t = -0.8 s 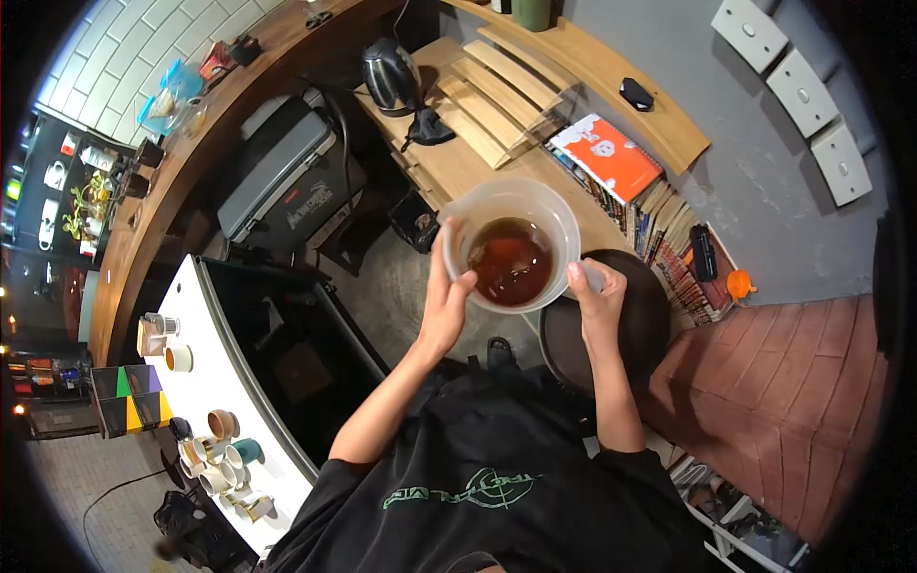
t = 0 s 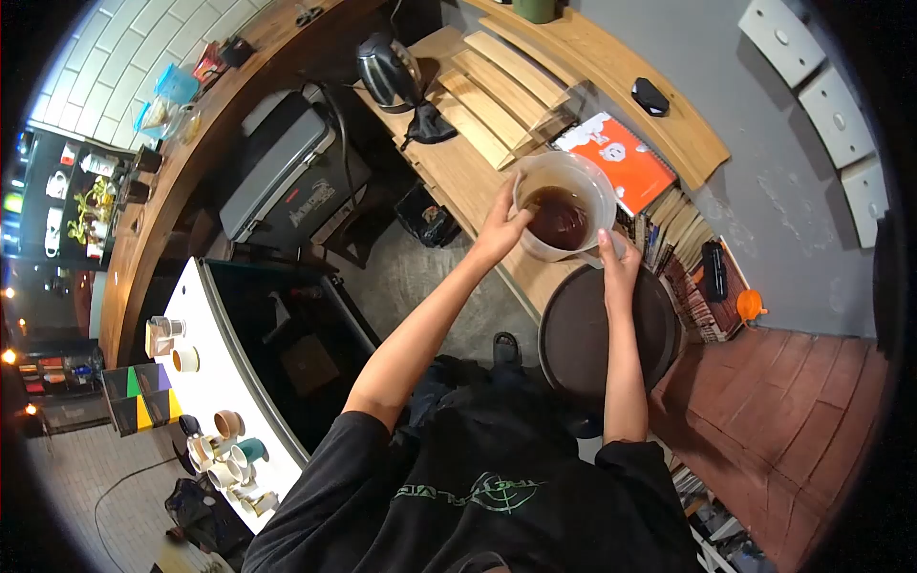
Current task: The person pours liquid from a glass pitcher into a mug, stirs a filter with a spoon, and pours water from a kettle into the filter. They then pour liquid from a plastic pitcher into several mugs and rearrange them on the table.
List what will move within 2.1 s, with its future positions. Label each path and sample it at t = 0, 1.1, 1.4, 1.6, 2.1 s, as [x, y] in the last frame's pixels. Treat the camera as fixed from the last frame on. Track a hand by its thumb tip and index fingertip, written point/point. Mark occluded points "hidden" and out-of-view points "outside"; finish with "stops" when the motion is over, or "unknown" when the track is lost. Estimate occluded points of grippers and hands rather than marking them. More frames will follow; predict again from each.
left hand: [530, 211]/[517, 170] [221, 424]/[223, 426] [204, 464]/[202, 469] [219, 466]/[210, 477] [243, 462]/[223, 470]
right hand: [602, 232]/[597, 243] [227, 399]/[222, 394] [209, 417]/[203, 412] [197, 436]/[184, 431] [216, 447]/[202, 446]

